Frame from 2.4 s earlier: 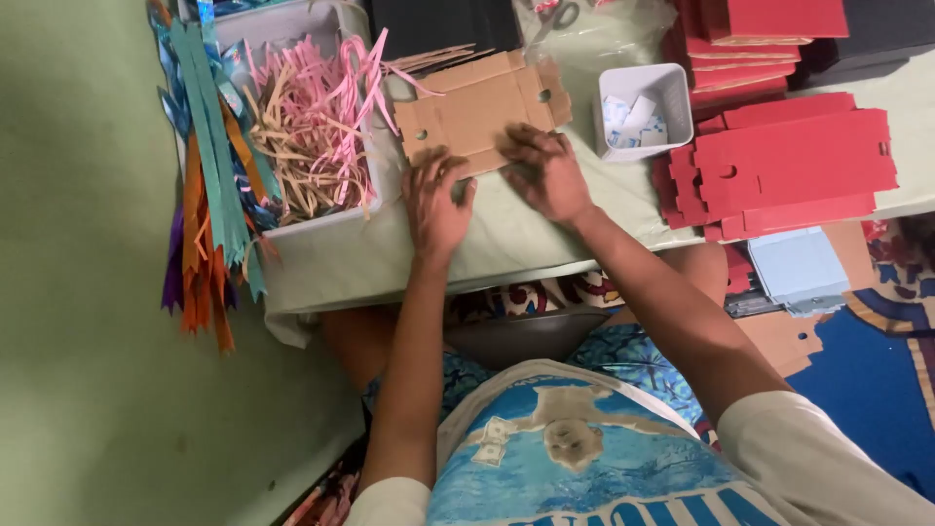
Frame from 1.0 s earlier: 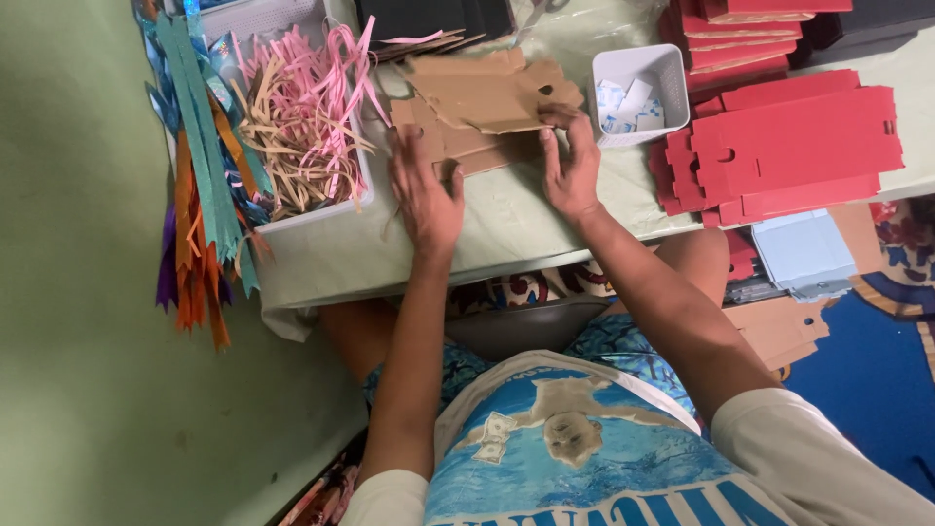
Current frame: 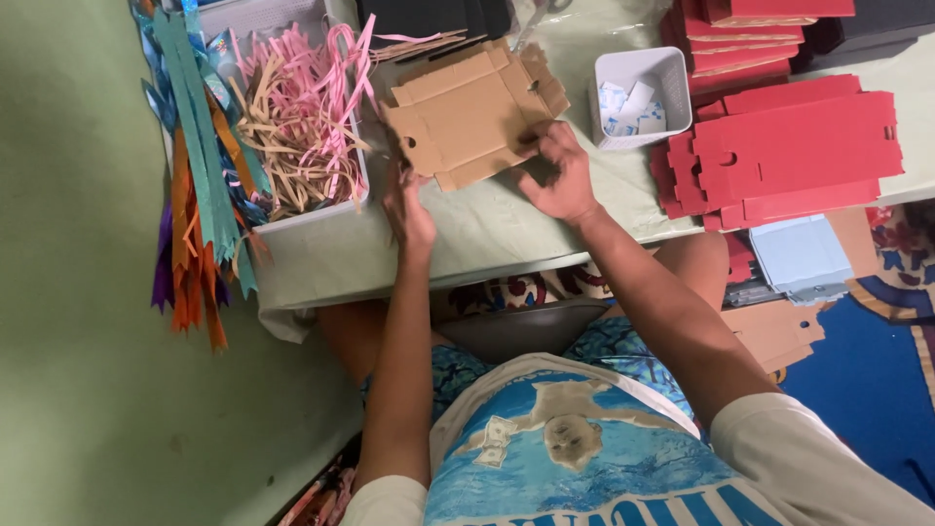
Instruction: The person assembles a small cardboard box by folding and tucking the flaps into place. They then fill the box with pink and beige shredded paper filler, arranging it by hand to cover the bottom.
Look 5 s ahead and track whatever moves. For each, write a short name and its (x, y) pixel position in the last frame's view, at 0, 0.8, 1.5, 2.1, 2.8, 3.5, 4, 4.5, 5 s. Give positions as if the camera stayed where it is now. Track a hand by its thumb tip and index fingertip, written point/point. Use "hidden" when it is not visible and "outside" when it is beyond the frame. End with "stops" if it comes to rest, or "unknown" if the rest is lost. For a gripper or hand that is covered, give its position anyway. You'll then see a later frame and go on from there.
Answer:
brown and black cardboard box blank: (466, 120) (467, 135) (484, 182) (490, 168) (495, 183) (493, 173) (494, 192) (501, 209) (500, 212)
left hand: (407, 170)/(399, 148) (443, 164)/(377, 139) (447, 174)/(445, 167) (476, 199)/(436, 165) (477, 190)/(451, 151) (473, 196)/(443, 166) (459, 193)/(433, 163) (492, 213)/(448, 160) (484, 207)/(452, 165)
right hand: (514, 166)/(522, 159) (530, 135)/(569, 83) (503, 204)/(511, 162) (522, 176)/(526, 139) (523, 181)/(537, 135) (521, 178)/(534, 142) (543, 169)/(530, 153) (511, 206)/(530, 139) (510, 197)/(520, 144)

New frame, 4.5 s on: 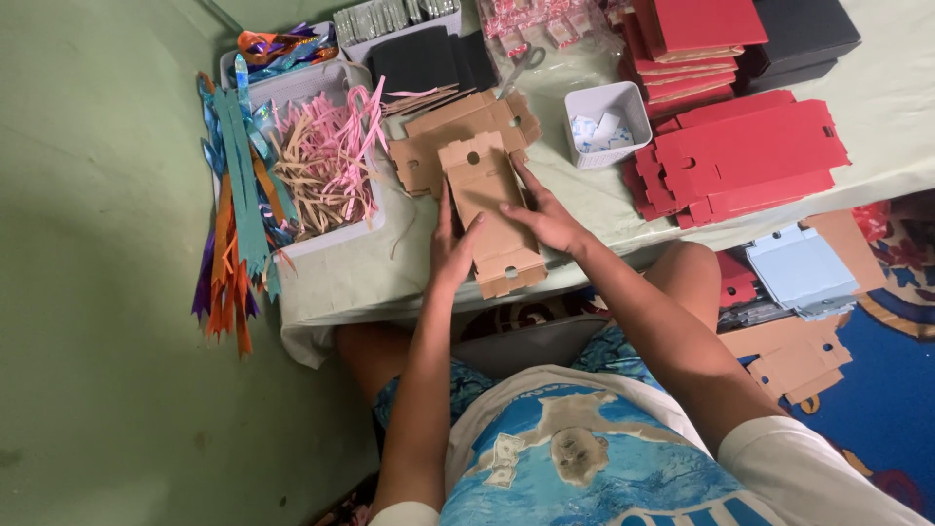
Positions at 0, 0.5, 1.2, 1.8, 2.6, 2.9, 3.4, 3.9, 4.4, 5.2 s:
brown and black cardboard box blank: (491, 213) (492, 218) (493, 224) (494, 225) (495, 226) (495, 227) (494, 222) (494, 227) (494, 231) (497, 238)
left hand: (483, 214)/(443, 175) (477, 214)/(448, 181) (466, 208)/(442, 183) (466, 209)/(453, 192) (466, 210)/(433, 182) (469, 207)/(452, 190) (461, 208)/(444, 206) stops
right hand: (498, 208)/(512, 156) (498, 203)/(503, 159) (510, 193)/(506, 173) (509, 190)/(507, 157) (510, 191)/(503, 167) (509, 191)/(502, 170) (525, 182)/(525, 184) (513, 187)/(508, 174) (519, 193)/(514, 181) (528, 178)/(519, 189)

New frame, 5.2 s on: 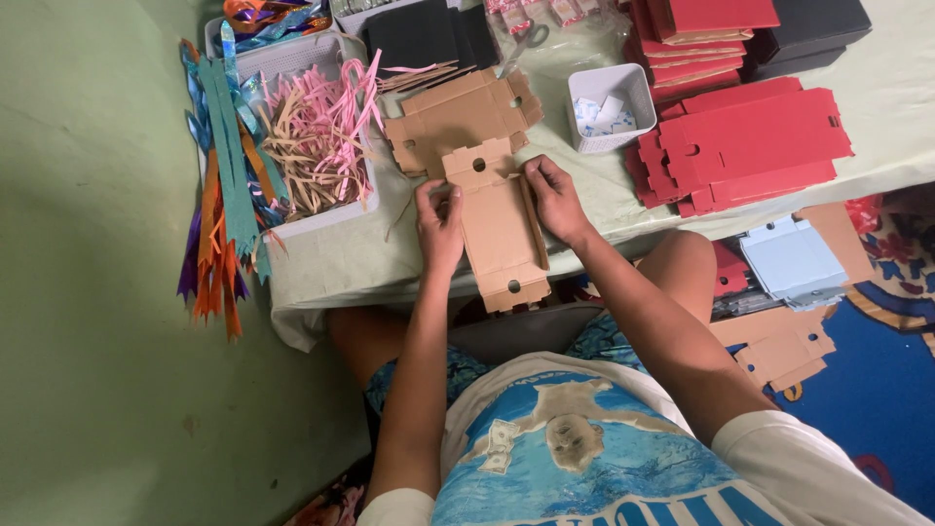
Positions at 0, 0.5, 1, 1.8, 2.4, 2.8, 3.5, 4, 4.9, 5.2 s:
brown and black cardboard box blank: (497, 225) (503, 237) (507, 244) (510, 252) (503, 251) (498, 244) (497, 244) (499, 235) (500, 245) (508, 247)
left hand: (458, 191)/(445, 184) (463, 194)/(438, 188) (460, 193)/(459, 201) (476, 202)/(472, 210) (470, 204)/(458, 204) (466, 202)/(451, 189) (468, 203)/(457, 184) (453, 191)/(444, 180) (451, 206)/(468, 196) (462, 208)/(470, 203)
right hand: (530, 164)/(521, 175) (518, 176)/(516, 155) (526, 171)/(517, 185) (511, 186)/(513, 189) (522, 185)/(521, 169) (508, 187)/(510, 171) (507, 197)/(511, 174) (517, 170)/(511, 171) (524, 182)/(514, 180) (509, 194)/(512, 181)

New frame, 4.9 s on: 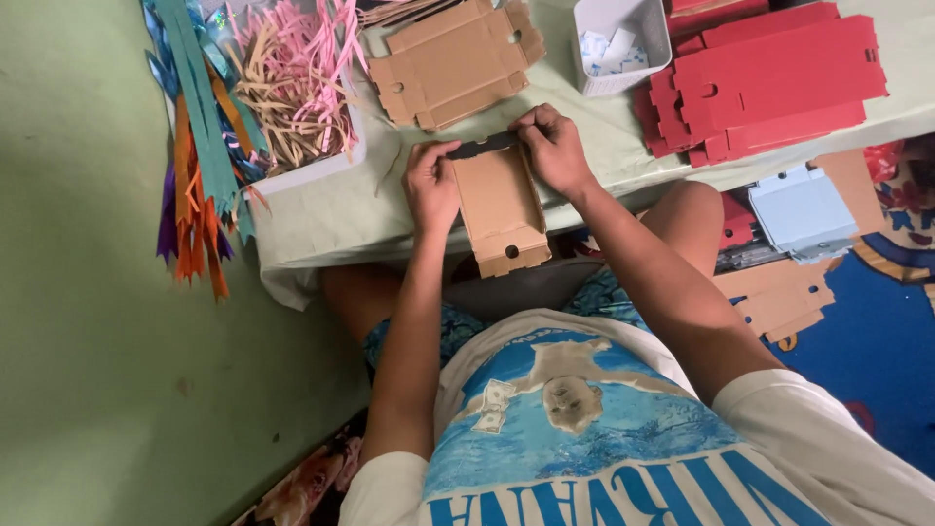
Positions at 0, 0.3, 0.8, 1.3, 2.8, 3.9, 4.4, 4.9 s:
brown and black cardboard box blank: (495, 199) (504, 201) (501, 202) (499, 199) (506, 205) (502, 181) (499, 172) (507, 179)
left hand: (443, 156)/(461, 145) (454, 158)/(463, 152) (461, 164)/(461, 146) (459, 152)/(438, 136) (471, 152)/(467, 166) (434, 143)/(427, 136) (444, 154)/(438, 136) (457, 157)/(447, 139)
right hand: (522, 128)/(511, 126) (505, 142)/(509, 128) (501, 150)/(504, 131) (516, 122)/(511, 117) (501, 157)/(502, 146) (532, 116)/(532, 116) (527, 128)/(525, 110) (519, 135)/(528, 120)

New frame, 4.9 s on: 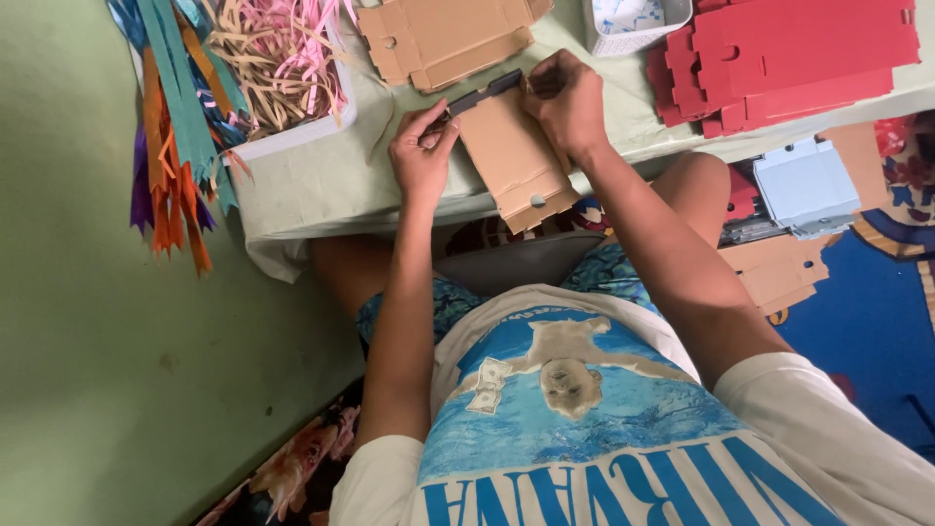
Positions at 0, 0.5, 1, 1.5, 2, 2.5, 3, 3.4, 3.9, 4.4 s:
brown and black cardboard box blank: (508, 148) (506, 146) (506, 146) (505, 147) (510, 144) (512, 140) (476, 111) (458, 87) (481, 68) (490, 59)
left hand: (455, 121)/(444, 101) (455, 119)/(443, 100) (455, 120)/(444, 100) (431, 115)/(431, 110) (453, 115)/(447, 108) (463, 117)/(428, 84) (415, 120)/(408, 114) (398, 120)/(365, 94) (438, 128)/(403, 104) (489, 138)/(432, 83)
right hand: (522, 99)/(533, 81) (526, 75)/(532, 85) (524, 76)/(527, 80) (545, 72)/(533, 76) (532, 81)/(520, 92) (532, 90)/(522, 60) (544, 87)/(531, 67) (508, 123)/(539, 40) (518, 117)/(560, 22) (550, 97)/(556, 29)

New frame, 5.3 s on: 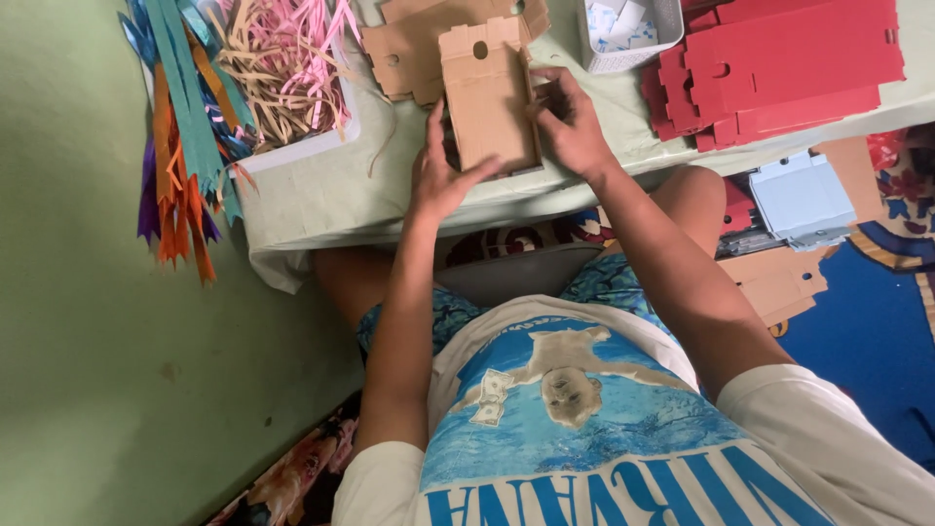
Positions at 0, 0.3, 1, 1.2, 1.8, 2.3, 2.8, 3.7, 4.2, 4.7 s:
brown and black cardboard box blank: (489, 105) (482, 118) (487, 140) (486, 136) (486, 133) (486, 134) (484, 148) (494, 158) stops
left hand: (499, 159)/(438, 99) (492, 151)/(425, 88) (462, 134)/(454, 119) (455, 130)/(421, 93) (452, 129)/(420, 96) (453, 129)/(444, 113) (442, 128)/(412, 99) (448, 131)/(443, 123) (448, 126)/(448, 124) (446, 123)/(451, 130)
right hand: (533, 109)/(530, 77) (528, 109)/(516, 57) (520, 101)/(507, 103) (517, 99)/(508, 67) (520, 97)/(507, 74) (518, 99)/(502, 92) (518, 97)/(512, 67) (519, 97)/(512, 93) (539, 85)/(516, 118) (517, 90)/(531, 125)

